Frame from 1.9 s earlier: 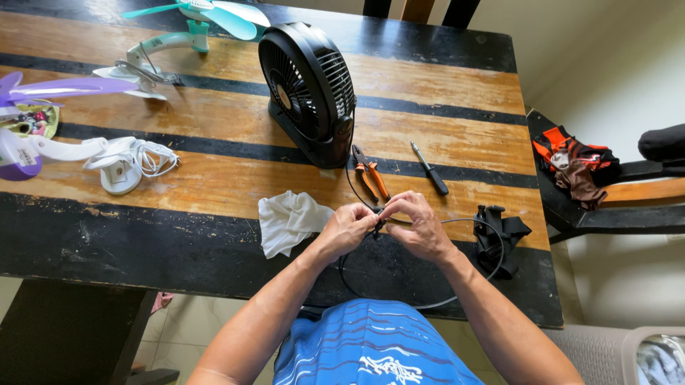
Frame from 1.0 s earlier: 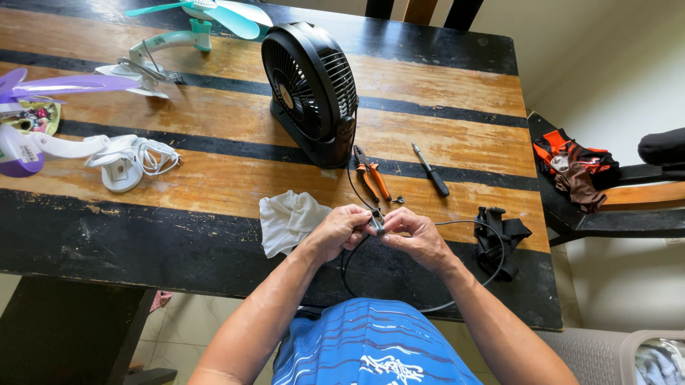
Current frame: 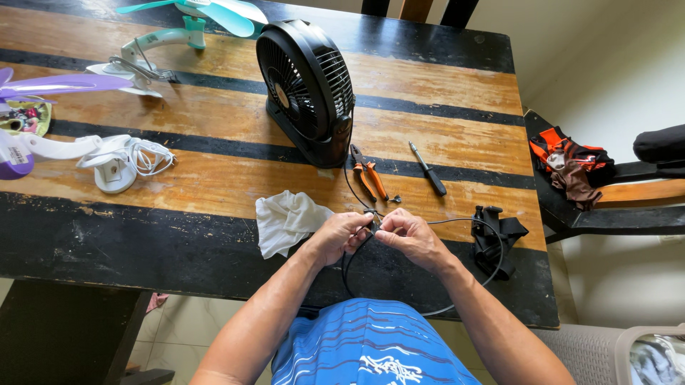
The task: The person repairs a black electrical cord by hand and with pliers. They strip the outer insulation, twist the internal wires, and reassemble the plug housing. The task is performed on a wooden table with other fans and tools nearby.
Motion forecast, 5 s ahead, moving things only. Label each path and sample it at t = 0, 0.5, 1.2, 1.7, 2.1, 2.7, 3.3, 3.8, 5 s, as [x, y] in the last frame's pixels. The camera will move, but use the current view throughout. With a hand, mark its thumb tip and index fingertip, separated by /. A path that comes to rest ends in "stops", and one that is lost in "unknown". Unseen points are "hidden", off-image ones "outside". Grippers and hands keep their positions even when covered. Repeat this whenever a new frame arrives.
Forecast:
black power cord: [351, 255] [354, 247] [352, 244] [351, 244] [359, 249] [370, 241] [377, 247] [373, 240] [343, 248]
left hand: [369, 215]/[365, 226] [370, 211]/[370, 221] [367, 208]/[368, 218] [368, 217]/[363, 220] [363, 218]/[369, 229] [368, 235]/[355, 223] [374, 238]/[369, 234] [369, 234]/[363, 232] [362, 220]/[361, 234]
right hand: [378, 237]/[383, 238] [378, 233]/[385, 242] [378, 240]/[383, 251] [379, 242]/[389, 248] [372, 204]/[373, 210] [370, 202]/[366, 211] [375, 205]/[383, 213] [375, 214]/[378, 211] [376, 242]/[380, 241]

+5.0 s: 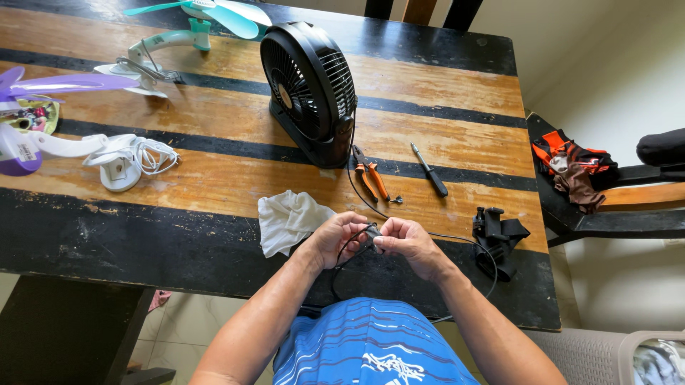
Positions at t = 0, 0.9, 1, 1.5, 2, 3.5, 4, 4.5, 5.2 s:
black power cord: [345, 246] [348, 243] [350, 241] [351, 242] [373, 240] [367, 239] [349, 252] [349, 250] [348, 229]
strip of black electrical tape: [374, 233] [374, 229] [374, 229] [377, 222] [381, 216] hidden [369, 233] [372, 231] [373, 212]
left hand: [363, 218]/[362, 233] [368, 204]/[365, 216] [369, 203]/[365, 217] [367, 204]/[365, 215] [371, 228]/[369, 228] [372, 228]/[366, 228] [367, 218]/[363, 230] [360, 215]/[356, 229] [370, 196]/[373, 205]
right hand: [377, 240]/[381, 239] [378, 245]/[378, 257] [379, 246]/[379, 257] [382, 235]/[384, 241] [373, 197]/[372, 209] [380, 234]/[381, 228] [376, 244]/[368, 236] [380, 237]/[383, 242] [378, 222]/[376, 229]

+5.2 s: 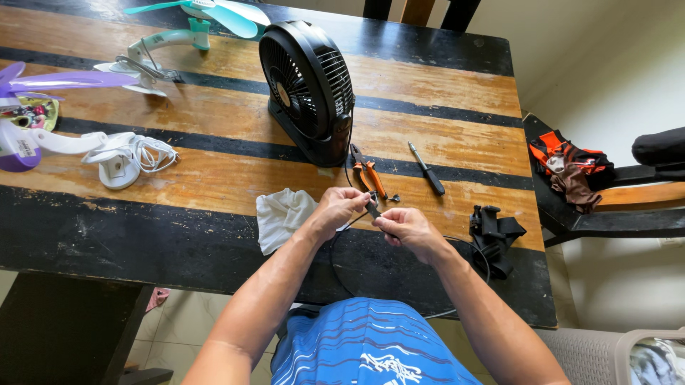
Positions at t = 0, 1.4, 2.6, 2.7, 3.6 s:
black power cord: [347, 227] [370, 223] [346, 233] [345, 230] [351, 226]
strip of black electrical tape: [372, 210] [388, 186] [369, 211] [365, 213] [384, 213]
left hand: [370, 194]/[372, 203] [376, 211]/[374, 204] [364, 196]/[361, 204] [363, 195]/[359, 203] [369, 203]/[373, 203]
right hand: [377, 220]/[375, 227] [387, 174]/[380, 195] [373, 214]/[370, 207] [371, 219]/[372, 214] [389, 209]/[392, 218]

